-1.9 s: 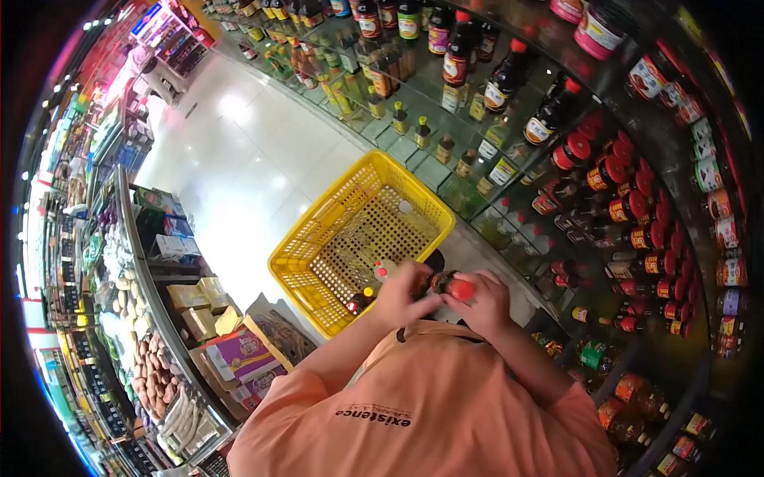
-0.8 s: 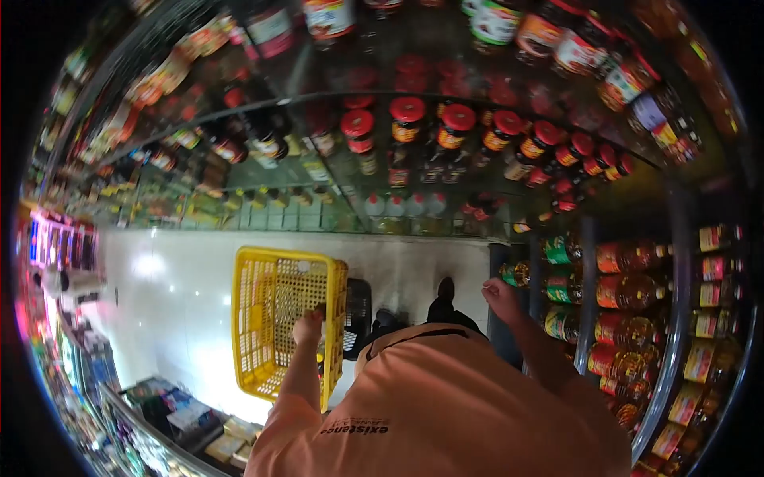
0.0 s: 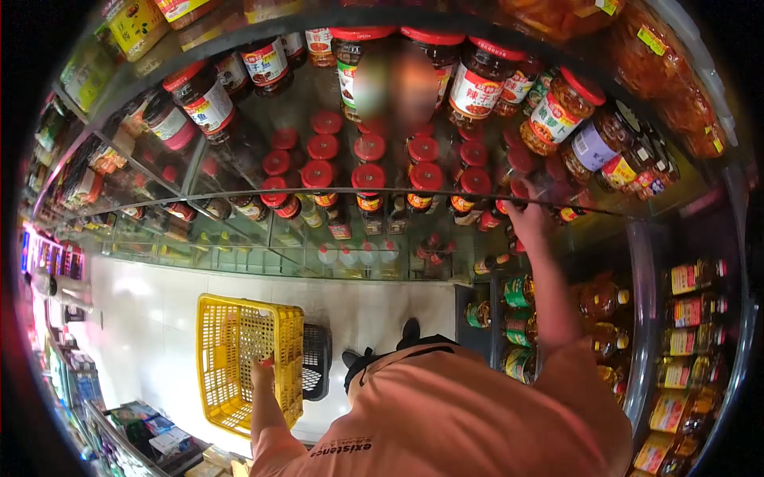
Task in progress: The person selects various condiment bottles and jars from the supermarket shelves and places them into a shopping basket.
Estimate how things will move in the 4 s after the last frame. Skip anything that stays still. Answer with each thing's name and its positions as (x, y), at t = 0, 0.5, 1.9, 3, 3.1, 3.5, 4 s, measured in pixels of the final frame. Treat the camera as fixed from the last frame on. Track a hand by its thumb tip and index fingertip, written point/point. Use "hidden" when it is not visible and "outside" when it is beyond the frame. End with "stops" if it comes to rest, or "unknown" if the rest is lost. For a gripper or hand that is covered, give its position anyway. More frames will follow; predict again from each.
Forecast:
dark sauce jar with red lid: (511, 197) (453, 261) (277, 335) hidden hidden hidden (277, 342)
purple-label jar with black and cream lid: (600, 141) (600, 141) (600, 141) (600, 141) (597, 141) (606, 152) (364, 345)
left hand: (271, 364)/(262, 356) (330, 334)/(314, 321) (282, 339)/(273, 328) (253, 358)/(249, 353) (260, 364)/(256, 359) (292, 373)/(283, 365) (325, 414)/(275, 356)
right hand: (508, 204)/(524, 181) (457, 266)/(460, 232) (418, 393)/(421, 385) (607, 158)/(650, 133) (602, 156)/(645, 133) (604, 167)/(650, 168) (358, 396)/(337, 333)

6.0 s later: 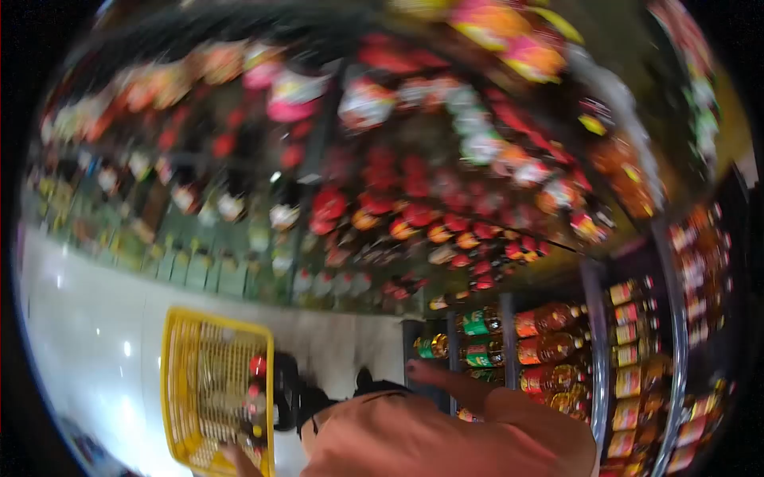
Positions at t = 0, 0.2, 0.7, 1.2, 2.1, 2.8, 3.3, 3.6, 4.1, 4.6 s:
round jar of orange pickles with clear lid: hidden hidden (656, 209) (661, 232) (303, 417) (222, 419) (237, 415) stops
tall soy sauce bottle with red cap: hidden hidden hidden hidden (269, 172) (269, 172) (269, 172) (269, 172) (225, 186) (229, 281)
left hand: (228, 436)/(221, 434) (220, 421)/(211, 424) (332, 395)/(327, 390) (361, 397)/(352, 392) (299, 430)/(265, 398) (230, 413)/(210, 418) (244, 411)/(232, 403) (208, 386)/(202, 384) (250, 210)/(209, 191) (273, 274)/(241, 269)
right hand: (408, 373)/(408, 367) (444, 328)/(445, 318) (654, 210)/(668, 210) (667, 252)/(669, 260) (371, 363)/(352, 349) (353, 220)/(369, 186) (356, 220)/(375, 184) (360, 218)/(376, 184) (380, 220)/(397, 179) (390, 228)/(400, 181)

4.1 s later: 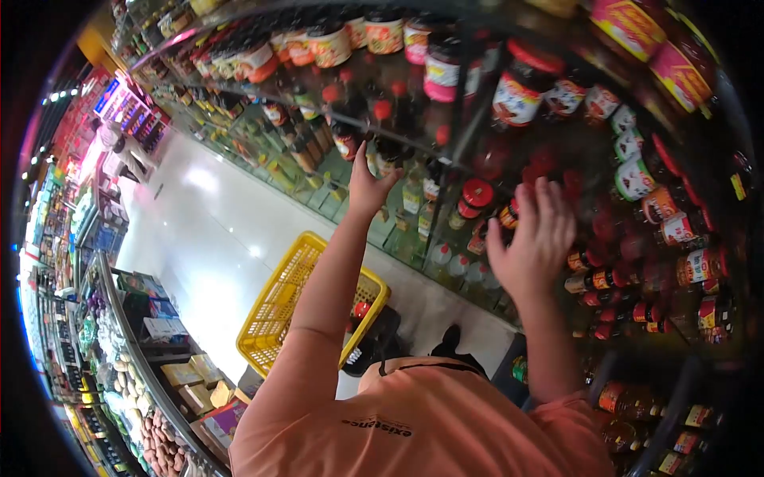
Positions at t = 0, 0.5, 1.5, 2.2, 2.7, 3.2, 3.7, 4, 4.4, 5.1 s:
tall soy sauce bottle with red cap: (386, 145) (358, 228) (378, 318) (298, 312) (320, 328) stops
clear bottle with yellow and white label: hidden hidden hidden hidden hidden hidden hidden hidden (414, 214) (406, 236)
left hand: (397, 173)/(362, 146) (398, 235)/(371, 221) (311, 324)/(306, 308) (285, 316)/(277, 307) (312, 326)/(308, 323) (322, 330)/(317, 323) (327, 337)/(321, 333) (370, 307)/(363, 299) (421, 225)/(416, 210) (400, 242)/(393, 229)
right hand: (501, 222)/(525, 185) (508, 232)/(529, 188) (347, 319)/(351, 285) (358, 338)/(358, 323) (471, 377)/(473, 377) (470, 386)/(473, 382) (501, 409)/(500, 407) (514, 395)/(513, 393) (509, 409)/(508, 408) (485, 382)/(486, 378)

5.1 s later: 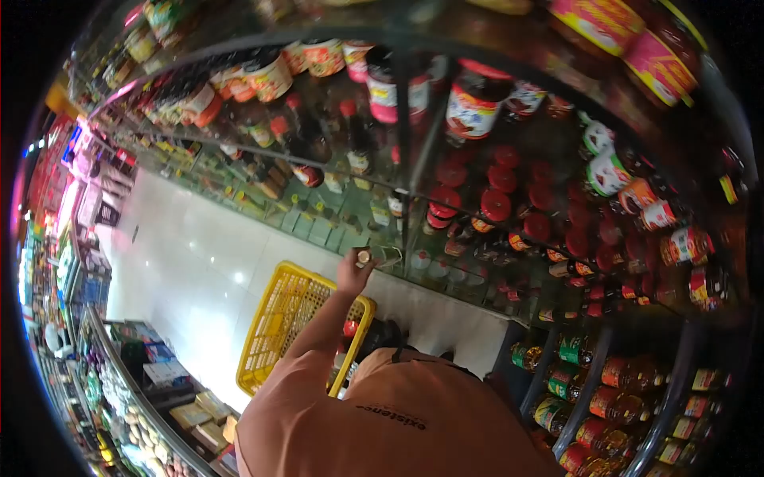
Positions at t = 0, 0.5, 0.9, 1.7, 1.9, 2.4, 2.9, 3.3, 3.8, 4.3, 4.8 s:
clear bottle with yellow and white label: (380, 255) (347, 312) (315, 330) (319, 336) stops
left hand: (375, 263)/(365, 251) (302, 297)/(298, 300) (268, 317)/(263, 320) (317, 334)/(307, 337) (323, 336)/(311, 334) (312, 368)/(303, 361) (297, 455)/(298, 452) outside outside (222, 456)/(225, 455) (184, 398)/(188, 399)
right hand: (484, 380)/(485, 376) (373, 332)/(368, 288) (334, 345)/(322, 314) (484, 376)/(484, 375) (483, 385)/(484, 380) (481, 443)/(480, 442) (441, 436)/(443, 433) (327, 447)/(330, 443) (272, 421)/(277, 417) (256, 382)/(260, 378) (249, 360)/(253, 360)

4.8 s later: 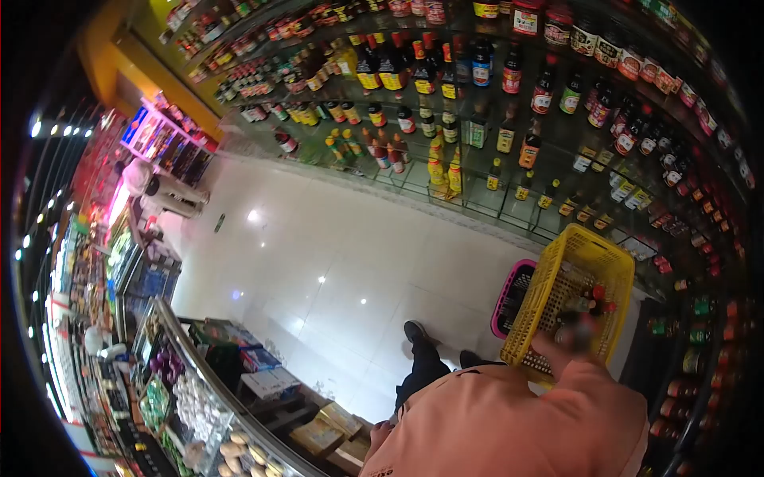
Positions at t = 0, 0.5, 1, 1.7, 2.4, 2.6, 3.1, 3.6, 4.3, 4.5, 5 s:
dark bottle with orange label: (530, 145) (530, 145) (530, 145) (524, 170) (486, 180) (498, 186) (595, 262) (581, 296) (581, 285) (579, 292) (579, 292)
left hand: (384, 419)/(388, 419) (332, 333)/(334, 334) (368, 286)/(367, 282) (403, 207)/(403, 209) (476, 145)/(482, 141) (494, 138)/(500, 148) (470, 186)/(469, 189) (414, 224)/(413, 225) (435, 204)/(430, 205) (421, 202)/(418, 204) (370, 214)/(368, 216)
right hand: (529, 338)/(528, 339) (525, 302)/(536, 296) (532, 168)/(541, 161) (529, 154)/(534, 150) (540, 152)/(541, 159) (549, 162)/(552, 160) (619, 233)/(627, 238) (599, 276)/(605, 278) (598, 244)/(602, 244) (541, 197)/(544, 197) (475, 109)/(485, 96)

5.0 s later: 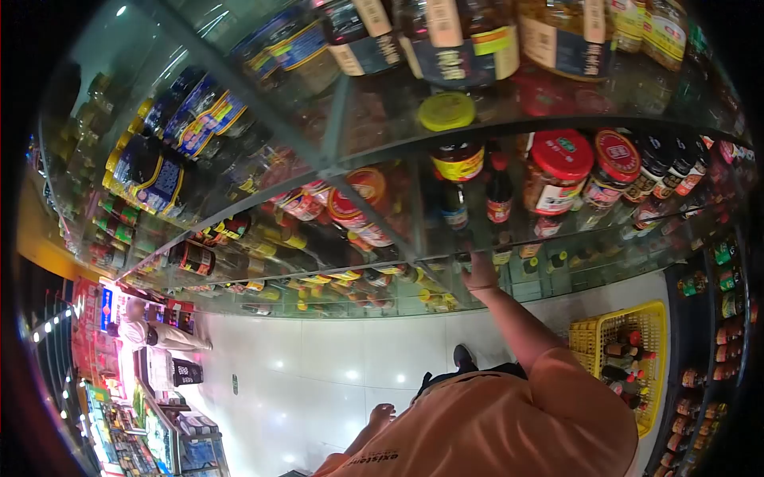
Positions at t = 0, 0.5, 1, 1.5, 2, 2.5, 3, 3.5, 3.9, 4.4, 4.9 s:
dark bottle with green label: (468, 262) (471, 278) (531, 353) (617, 358) (633, 343) (624, 342) (621, 362) stops
dark bottle with red label and red cap: (649, 208) (649, 208) (649, 208) (649, 208) (649, 208) (649, 208) (649, 208) (652, 208) (648, 277) (592, 358) (634, 410)
left hand: (395, 408)/(393, 406) (395, 378)/(396, 376) (528, 382)/(534, 345) (584, 370)/(593, 347) (469, 398)/(466, 390) (465, 412)/(460, 408) (464, 406)/(460, 402) (441, 382)/(439, 380) (490, 340)/(491, 325) (590, 354)/(591, 353) (570, 350)/(568, 344)
right hand: (464, 270)/(469, 245) (477, 295)/(474, 283) (578, 356)/(589, 350) (656, 370)/(666, 356) (646, 338)/(654, 334) (636, 341)/(642, 333) (666, 307)/(668, 302) (664, 193)/(671, 180) (665, 274)/(672, 270) (652, 381)/(658, 371) (646, 419)/(652, 419)

